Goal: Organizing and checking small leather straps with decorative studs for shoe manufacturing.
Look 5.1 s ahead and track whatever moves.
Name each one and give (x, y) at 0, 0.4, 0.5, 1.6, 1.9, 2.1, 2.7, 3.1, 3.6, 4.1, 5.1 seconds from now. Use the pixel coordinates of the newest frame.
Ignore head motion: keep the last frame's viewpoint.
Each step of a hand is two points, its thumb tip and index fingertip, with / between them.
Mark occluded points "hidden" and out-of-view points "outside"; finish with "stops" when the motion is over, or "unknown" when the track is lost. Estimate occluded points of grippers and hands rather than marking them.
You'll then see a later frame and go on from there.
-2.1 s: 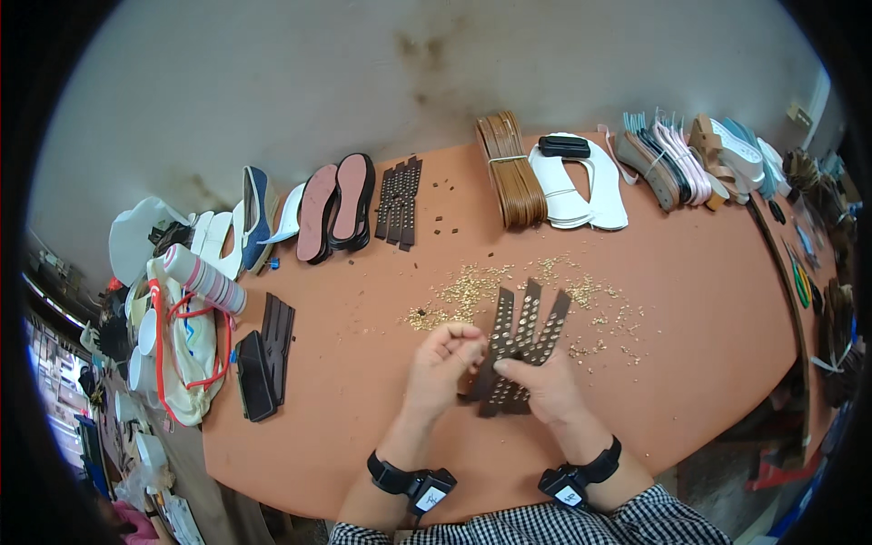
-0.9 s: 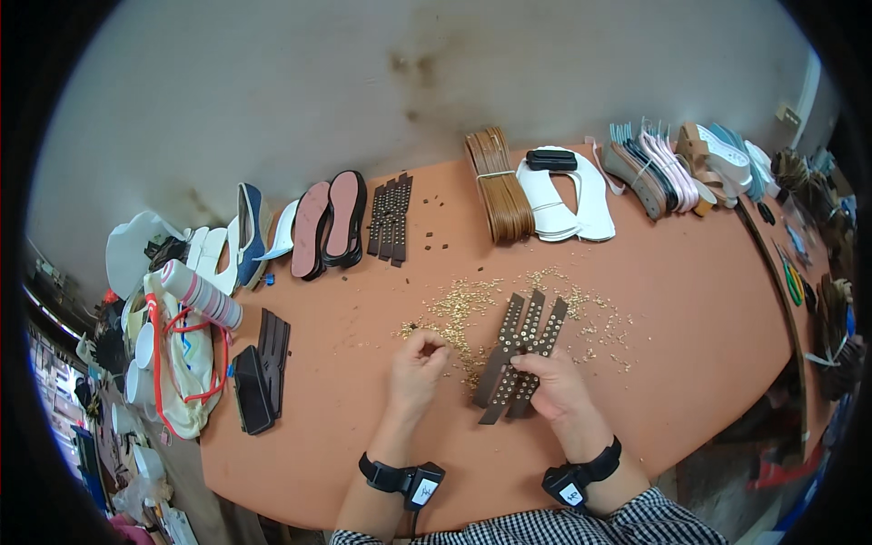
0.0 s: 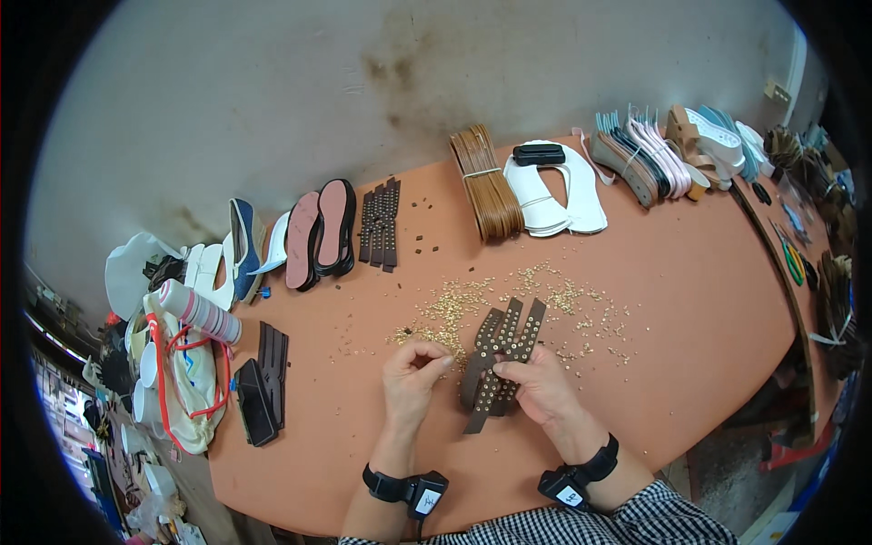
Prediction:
brown studded leather strap piece: (499, 360) (496, 357) (495, 358) (486, 358) (485, 359) (485, 361) (484, 361) (527, 345) (506, 353) (503, 358) (498, 361)
left hand: (451, 359)/(442, 355) (481, 386)/(468, 376) (484, 387)/(469, 378) (481, 379)/(461, 348) (481, 379)/(464, 346) (480, 380)/(464, 348) (468, 372)/(461, 343) (443, 381)/(439, 374) (453, 363)/(445, 361) (462, 373)/(458, 368) (477, 386)/(471, 379)
right hand: (496, 364)/(494, 349) (492, 371)/(488, 357) (490, 374)/(486, 360) (487, 377)/(481, 366) (488, 379)/(479, 363) (487, 381)/(479, 367) (493, 370)/(483, 354) (529, 347)/(522, 333) (514, 356)/(497, 344) (502, 359)/(497, 347) (492, 369)/(487, 357)

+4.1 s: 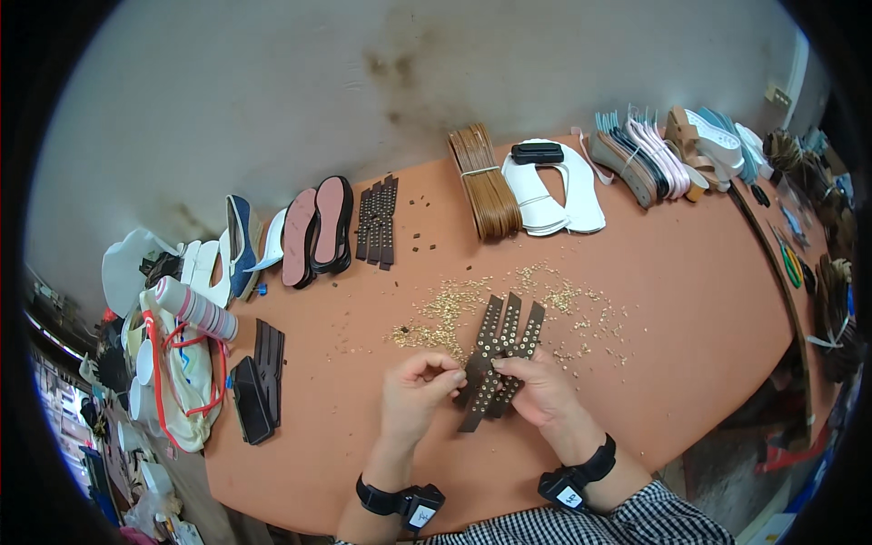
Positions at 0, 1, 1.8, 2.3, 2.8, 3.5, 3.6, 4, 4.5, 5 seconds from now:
brown studded leather strap piece: (500, 357) (495, 360) (492, 357) (486, 362) (488, 359) (527, 346) (525, 345) (507, 352) (500, 359) (500, 360)
left hand: (459, 372)/(455, 367) (474, 385)/(468, 378) (476, 377)/(452, 344) (475, 381)/(454, 353) (472, 378)/(452, 359) (442, 380)/(439, 368) (444, 377)/(439, 369) (439, 361)/(434, 363) (467, 371)/(461, 371) (474, 375)/(464, 375)
right hand: (499, 358)/(494, 346) (489, 369)/(484, 356) (488, 373)/(480, 358) (486, 378)/(477, 364) (486, 373)/(480, 358) (520, 352)/(523, 334) (519, 351)/(520, 334) (504, 359)/(500, 346) (491, 367)/(492, 356) (489, 373)/(489, 360)

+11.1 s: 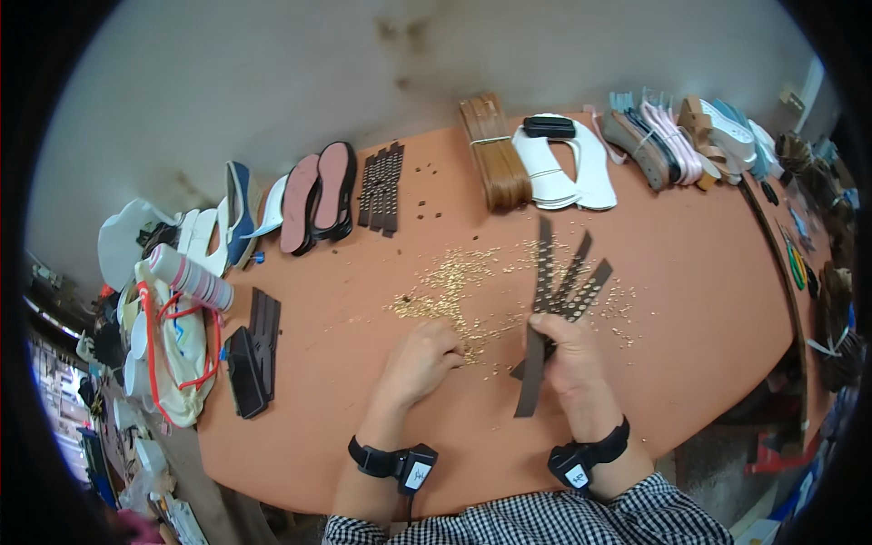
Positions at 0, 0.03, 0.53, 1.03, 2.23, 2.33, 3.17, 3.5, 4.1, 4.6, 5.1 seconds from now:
brown studded leather strap piece: (552, 313) (549, 315) (524, 323) (542, 315) (533, 318) (534, 318) (532, 319) (521, 325) (515, 326) (508, 333) (507, 336)
left hand: (459, 357)/(454, 353) (459, 355)/(454, 352) (449, 336)/(446, 333) (427, 331)/(426, 324) (457, 349)/(452, 348) (457, 352)/(452, 349) (456, 344)/(451, 343) (452, 332)/(450, 335) (461, 341)/(459, 333) (483, 358)/(471, 350) (481, 360)/(469, 352)
right hand: (534, 318)/(539, 301) (530, 318)/(535, 302) (518, 324)/(516, 313) (534, 316)/(533, 301) (533, 317)/(529, 304) (534, 316)/(530, 303) (524, 322)/(521, 308) (512, 331)/(513, 314) (501, 337)/(504, 323) (496, 343)/(495, 327) (495, 349)/(490, 334)

